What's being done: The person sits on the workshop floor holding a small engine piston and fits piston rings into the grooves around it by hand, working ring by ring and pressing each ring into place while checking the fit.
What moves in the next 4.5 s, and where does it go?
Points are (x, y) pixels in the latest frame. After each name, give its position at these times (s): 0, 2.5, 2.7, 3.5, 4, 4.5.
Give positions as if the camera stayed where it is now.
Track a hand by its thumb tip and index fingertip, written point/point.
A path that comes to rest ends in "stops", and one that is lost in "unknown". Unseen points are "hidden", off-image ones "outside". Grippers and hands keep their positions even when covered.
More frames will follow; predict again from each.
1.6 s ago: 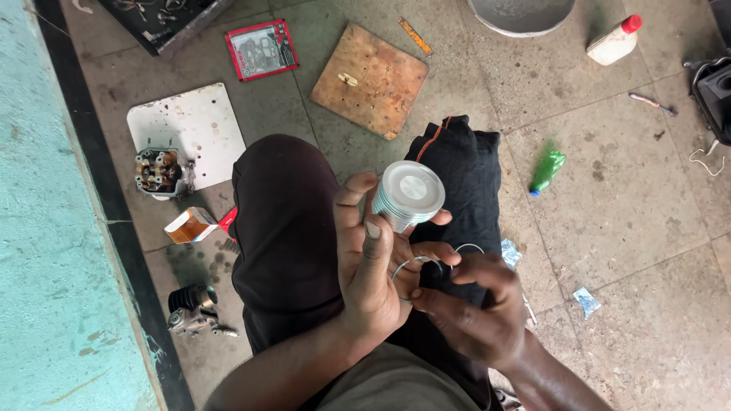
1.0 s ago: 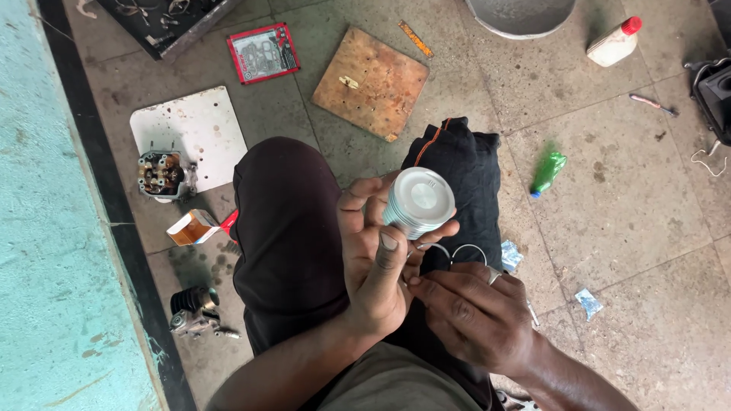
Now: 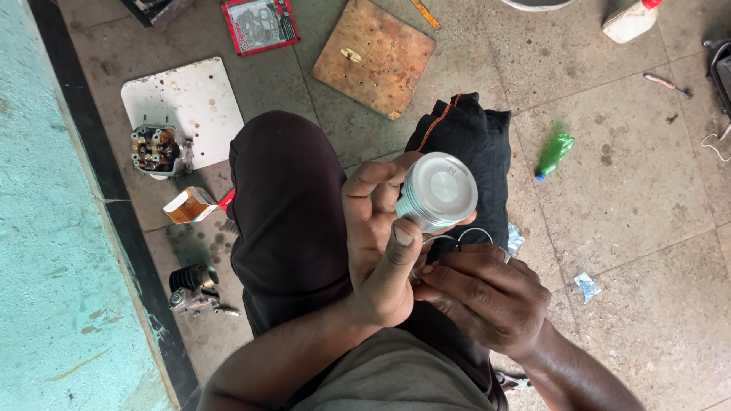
small silver engine piston: (436, 193) (397, 176) (419, 183) (440, 203) (435, 201) (445, 203)
thin metal piston ring: (436, 256) hidden hidden (468, 202) (473, 203) (466, 202)
left hand: (407, 227)/(391, 171) (380, 209)/(359, 165) (396, 216)/(377, 167) (421, 232)/(414, 186) (431, 235)/(413, 185) (439, 238)/(422, 189)
right hand: (415, 301)/(430, 269) outside outside (465, 240)/(477, 226) (459, 247)/(475, 225) (458, 241)/(474, 223)

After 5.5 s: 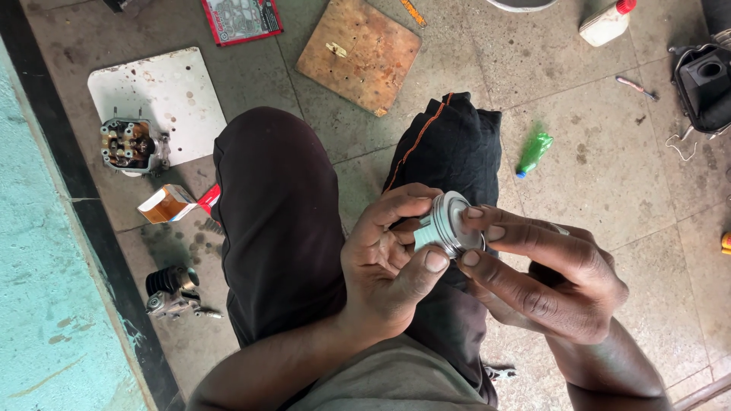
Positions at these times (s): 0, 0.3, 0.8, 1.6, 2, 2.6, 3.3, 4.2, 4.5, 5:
left hand: (440, 257)/(425, 208) (442, 260)/(429, 207) (448, 273)/(428, 215) (443, 272)/(427, 211) (440, 278)/(426, 210) (439, 267)/(420, 213) (445, 265)/(417, 209) (440, 275)/(410, 227) (443, 267)/(414, 219) (441, 273)/(418, 218)
right hand: (451, 254)/(472, 257) (458, 283)/(472, 269) (456, 287)/(483, 279) (467, 282)/(460, 247) (499, 262)/(455, 240) (445, 277)/(438, 243) (457, 260)/(471, 254) (461, 286)/(464, 272) (470, 276)/(466, 258) (489, 270)/(471, 247)

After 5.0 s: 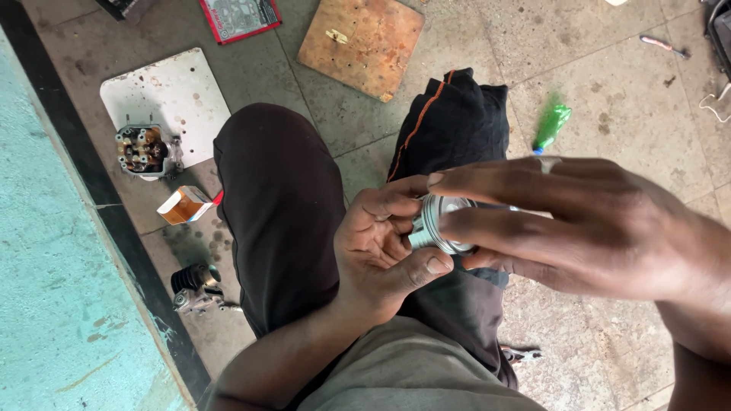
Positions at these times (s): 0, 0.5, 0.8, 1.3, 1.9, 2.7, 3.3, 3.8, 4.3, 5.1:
small silver engine piston: (442, 223) (437, 209) (435, 209) (437, 205) (446, 213) (430, 211) (424, 209) (427, 209) (432, 220) (424, 211)
thin metal piston ring: (456, 223) (496, 200) (461, 209) (460, 207) (459, 211) (444, 208) (435, 207) (430, 207) (446, 221) (438, 217)
left hand: (438, 262)/(413, 207) (440, 250)/(404, 205) (440, 249)/(405, 206) (438, 244)/(403, 204) (439, 258)/(411, 211) (439, 251)/(412, 180) (425, 247)/(415, 181) (399, 228)/(416, 181) (426, 238)/(429, 191) (414, 227)/(426, 181)
right hand: (487, 258)/(466, 235) (454, 252)/(472, 237) (468, 232)/(480, 222) (462, 239)/(471, 226) (457, 254)/(466, 249) (450, 247)/(467, 225) (455, 248)/(466, 227) (437, 252)/(471, 215) (449, 266)/(460, 215) (457, 250)/(439, 194)

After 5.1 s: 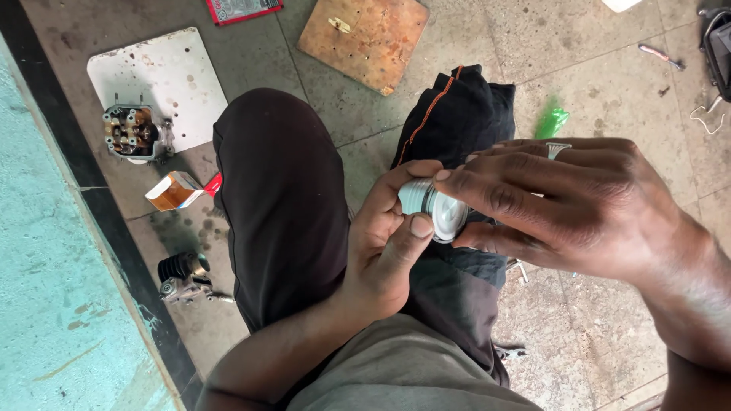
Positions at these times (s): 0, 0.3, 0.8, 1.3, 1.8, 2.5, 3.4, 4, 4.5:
thin metal piston ring: (447, 212) (444, 209) (445, 207) (444, 200) (430, 195) (426, 203) stops
left hand: (423, 221)/(435, 176) (418, 216)/(433, 171) (414, 207)/(436, 166) (422, 212)/(429, 166) (390, 190)/(420, 156) (384, 209)/(420, 164) (384, 217)/(429, 169) (382, 216)/(427, 171) (388, 212)/(426, 171)
right hand: (465, 246)/(450, 190) (462, 251)/(448, 184) (453, 247)/(455, 175) (449, 247)/(454, 164) (430, 243)/(450, 166) (420, 242)/(454, 168) (430, 253)/(461, 181) (424, 250)/(457, 182) (424, 246)/(457, 175)

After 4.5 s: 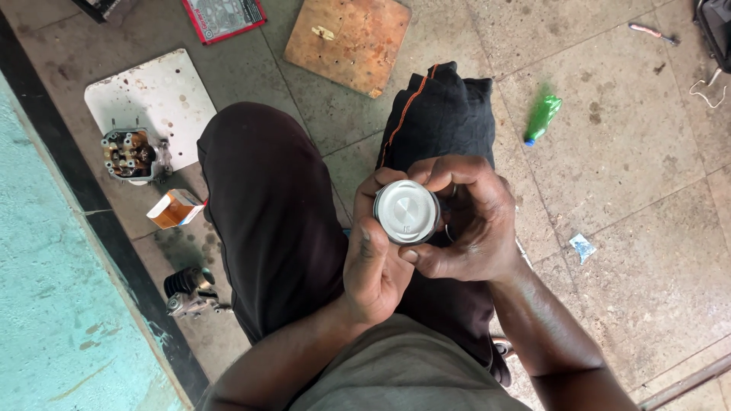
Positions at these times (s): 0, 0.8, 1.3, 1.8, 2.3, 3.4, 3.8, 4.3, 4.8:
small silver engine piston: (407, 211) (391, 204) (390, 208) (401, 225) (396, 241) (413, 251) (405, 252) (405, 257) (416, 228)
thin metal piston ring: (407, 212) (391, 204) (390, 208) (401, 225) (394, 243) (415, 256) (408, 259) (408, 263) (429, 260)
left hand: (363, 224)/(402, 179) (342, 199)/(412, 185) (338, 204)/(410, 181) (350, 218)/(416, 187) (347, 210)/(428, 196) (367, 268)/(419, 215) (359, 261)/(421, 217) (360, 268)/(420, 228) (420, 261)/(403, 200)
right hand: (405, 254)/(431, 181) (427, 265)/(452, 166) (381, 261)/(427, 191) (384, 268)/(435, 209) (369, 274)/(444, 230) (459, 254)/(454, 230) (442, 256)/(442, 251) (443, 252)/(439, 250) (459, 263)/(458, 198)

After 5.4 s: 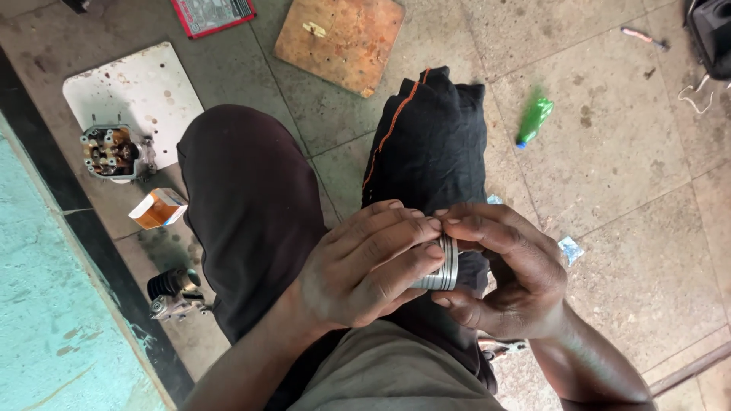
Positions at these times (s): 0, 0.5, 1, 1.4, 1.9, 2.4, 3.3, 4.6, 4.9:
small silver engine piston: (436, 263) (441, 266) (440, 264) (434, 254) (414, 275) (427, 283) (406, 239) (424, 279) (420, 281)
thin metal piston ring: (450, 263) (453, 263) (451, 261) (446, 254) (425, 277) (436, 286) (406, 239) hidden hidden
left hand: (442, 272)/(430, 251) (433, 274)/(452, 255) (429, 271)/(448, 255) (425, 265)/(444, 255) (419, 317)/(414, 248) (416, 325)/(424, 244) (417, 279)/(406, 197) (424, 284)/(428, 267) (422, 286)/(426, 270)
right hand: (435, 295)/(452, 221) (456, 271)/(456, 236) (455, 263)/(449, 230) (456, 239)/(441, 221) (439, 308)/(439, 244) (440, 315)/(451, 247) (426, 274)/(440, 222) (455, 275)/(448, 267) (457, 279)/(446, 270)

